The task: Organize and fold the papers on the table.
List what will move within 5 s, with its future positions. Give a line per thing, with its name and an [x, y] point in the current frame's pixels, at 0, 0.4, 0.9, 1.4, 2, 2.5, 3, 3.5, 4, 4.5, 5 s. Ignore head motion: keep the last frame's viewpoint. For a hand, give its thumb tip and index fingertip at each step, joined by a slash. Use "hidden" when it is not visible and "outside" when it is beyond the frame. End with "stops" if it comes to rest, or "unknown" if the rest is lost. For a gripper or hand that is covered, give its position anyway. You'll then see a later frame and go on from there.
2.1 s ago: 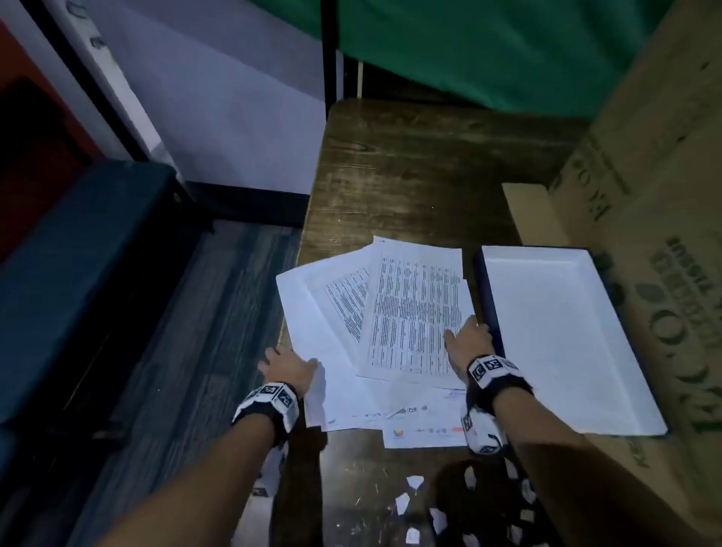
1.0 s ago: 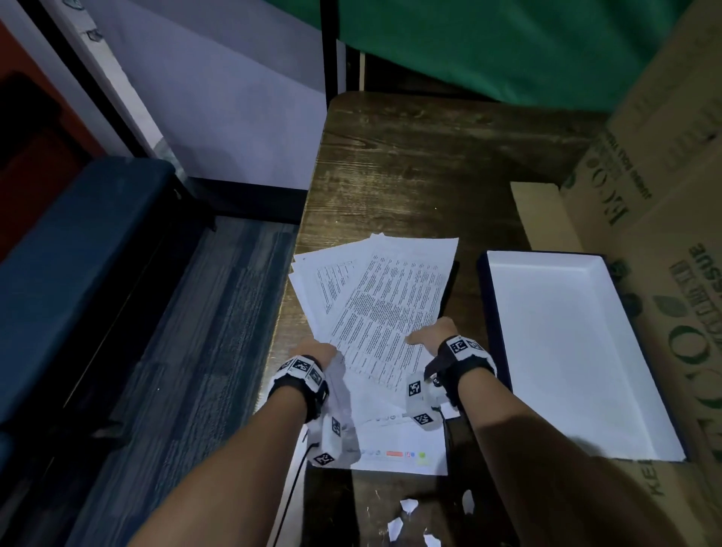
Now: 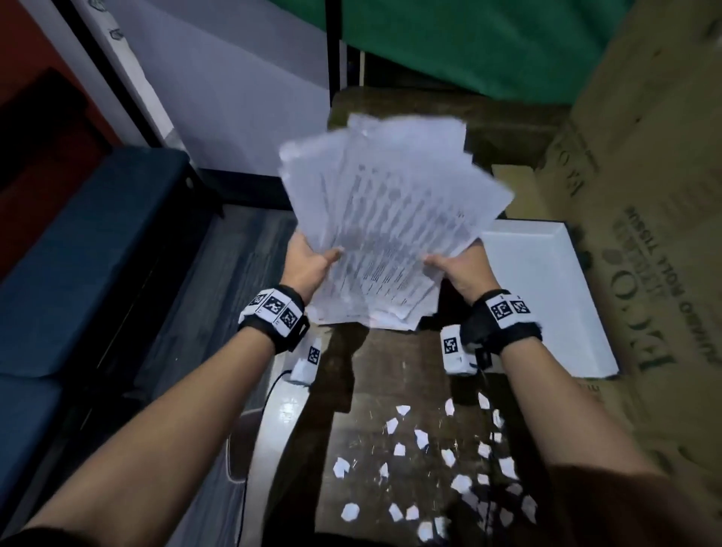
stack of printed papers: [386, 220] [379, 278] [390, 267] [381, 278] [369, 305] [371, 289] [363, 276] [381, 269] [377, 304] [371, 295] [371, 294]
left hand: [341, 251]/[331, 224] [340, 278]/[332, 259] [348, 261]/[346, 227] [298, 271]/[296, 260] [301, 313]/[297, 297] [314, 292]/[312, 278] [367, 230]/[380, 210] [326, 243]/[326, 223] [322, 286]/[319, 260] stops
right hand: [422, 256]/[433, 233] [412, 293]/[419, 273] [427, 243]/[423, 251] [451, 298]/[456, 275] [439, 319]/[436, 300] [445, 318]/[440, 299] [399, 257]/[400, 231] [430, 262]/[438, 251] [433, 299]/[426, 284] [421, 290]/[419, 273] [419, 291]/[417, 272]

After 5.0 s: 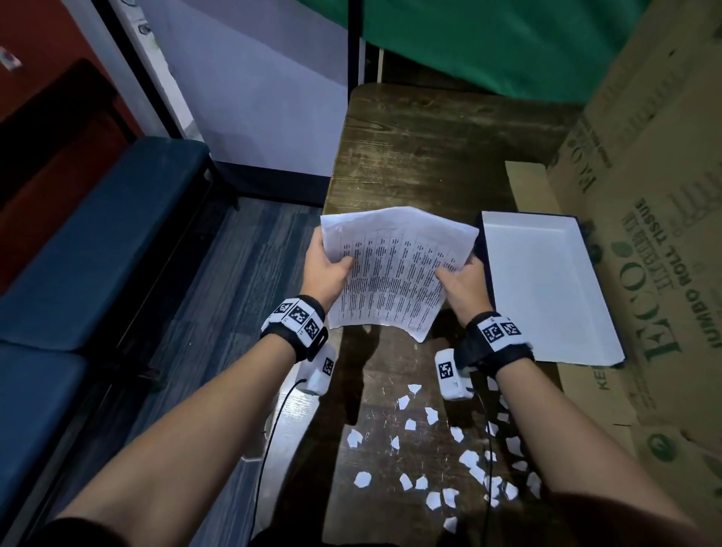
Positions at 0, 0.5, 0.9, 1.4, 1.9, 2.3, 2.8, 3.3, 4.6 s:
stack of printed papers: [391, 271] [401, 264] [397, 261] [416, 283] [397, 272] [399, 272] [406, 254] [398, 278] [404, 282]
left hand: [350, 259]/[343, 234] [357, 257]/[356, 231] [375, 237]/[391, 214] [317, 287]/[317, 267] [329, 282]/[321, 270] [338, 270]/[336, 255] [386, 218]/[394, 190] [353, 252]/[350, 235] [358, 264]/[356, 244]
right hand: [436, 269]/[435, 252] [448, 278]/[447, 261] [450, 259]/[446, 213] [474, 263]/[476, 258] [460, 289]/[467, 279] [458, 318]/[462, 305] [445, 239]/[450, 228] [432, 280]/[442, 271] [450, 277]/[450, 262]

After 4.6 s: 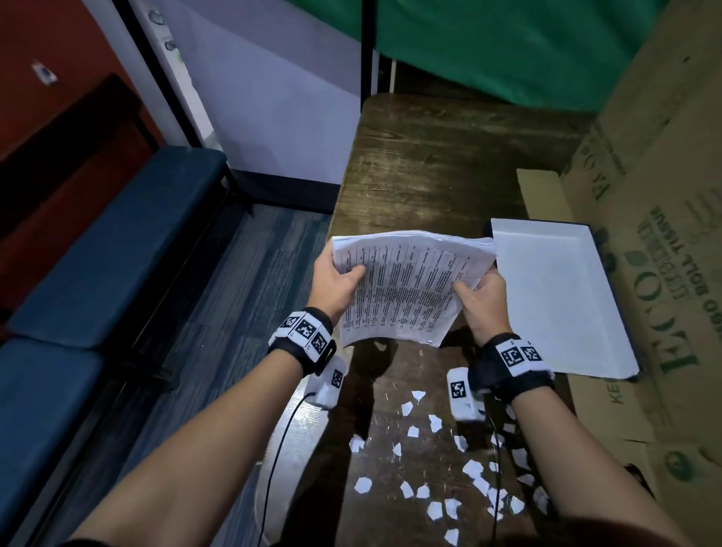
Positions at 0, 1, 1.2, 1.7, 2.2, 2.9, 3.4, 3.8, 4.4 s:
stack of printed papers: [406, 285] [391, 264] [393, 275] [417, 265] [396, 302] [393, 267] [402, 263] [395, 287] [399, 289]
left hand: [361, 267]/[359, 247] [370, 258]/[372, 240] [386, 260]/[387, 242] [326, 277]/[298, 242] [340, 315]/[324, 297] [384, 227]/[391, 200] [352, 232]/[350, 213] [350, 269]/[344, 247] [357, 263]/[356, 241]
right hand: [453, 282]/[453, 266] [491, 261]/[519, 227] [443, 269]/[447, 218] [488, 263]/[497, 246] [460, 317]/[463, 303] [430, 257]/[444, 224] [453, 260]/[457, 247] [448, 279]/[448, 263] [449, 276]/[450, 258]

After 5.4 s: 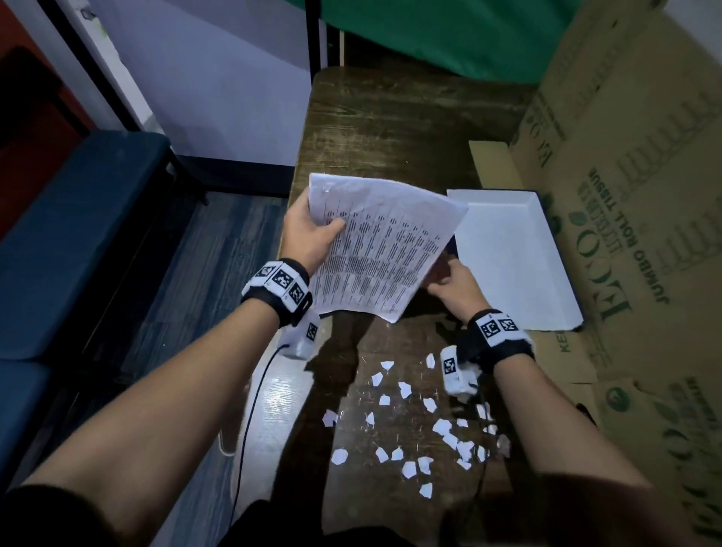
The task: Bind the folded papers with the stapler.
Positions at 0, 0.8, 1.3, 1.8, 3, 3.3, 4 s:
stack of printed papers: [376, 245] [382, 228] [374, 236] [365, 236] [363, 241] [370, 225] [408, 211]
black stapler: [587, 415] [566, 394] [460, 154] [398, 140] [431, 88] [512, 283] hidden
left hand: [344, 221]/[338, 196] [356, 206]/[347, 173] [358, 211]/[352, 171] [354, 212]/[350, 167] [348, 221]/[352, 188] [353, 195]/[356, 172] [385, 176]/[388, 163]
right hand: [424, 288]/[426, 268] [554, 407]/[563, 415] [419, 149]/[451, 131] [373, 130]/[396, 132] [412, 82]/[444, 70] [499, 286]/[511, 262] [561, 397]/[575, 379]

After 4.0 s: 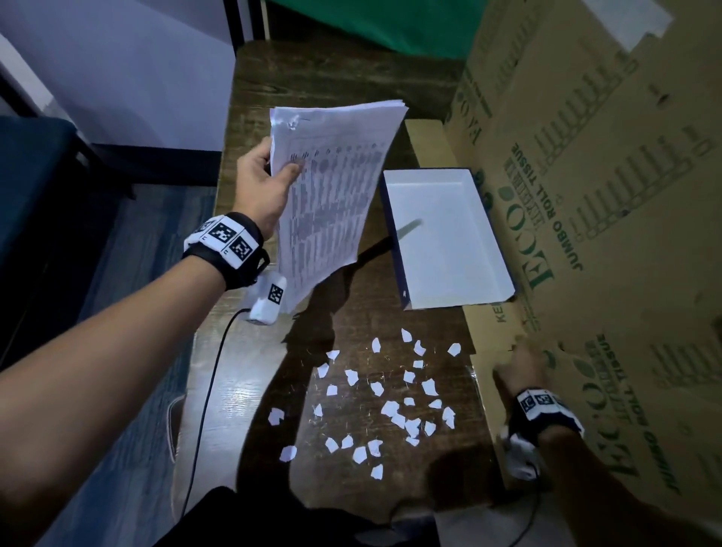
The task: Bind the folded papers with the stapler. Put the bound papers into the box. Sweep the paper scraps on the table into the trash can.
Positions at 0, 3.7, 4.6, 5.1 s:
stack of printed papers: [327, 197] [435, 238] stops
small trash can: [175, 426] hidden [155, 421] [152, 417]
white paper scraps: [377, 404] [377, 404] [353, 388] [341, 389]

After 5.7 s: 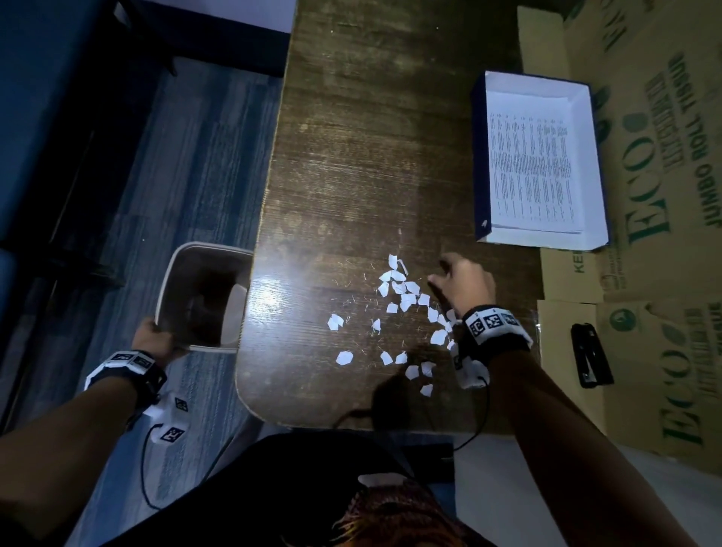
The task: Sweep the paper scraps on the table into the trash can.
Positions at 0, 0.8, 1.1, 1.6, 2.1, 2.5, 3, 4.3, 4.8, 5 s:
white paper scraps: [404, 314] [394, 303] [394, 303] [387, 305] [384, 295] [384, 297] [386, 290] [364, 280] [366, 298] [349, 293]
left hand: [181, 341]/[176, 326] [187, 342]/[185, 321] [189, 342]/[185, 320] [189, 330]/[191, 311] [186, 343]/[180, 330] [189, 343]/[186, 331] [171, 341]/[176, 340] [181, 351]/[185, 329] stops
right hand: [429, 275]/[440, 255] [424, 318]/[446, 309] [423, 332]/[452, 334] [436, 355]/[432, 354] [417, 293]/[402, 312] [370, 334]/[372, 351] [352, 379]/[348, 395] [350, 279]/[376, 254] [407, 280]/[437, 271] [355, 292]/[378, 269]

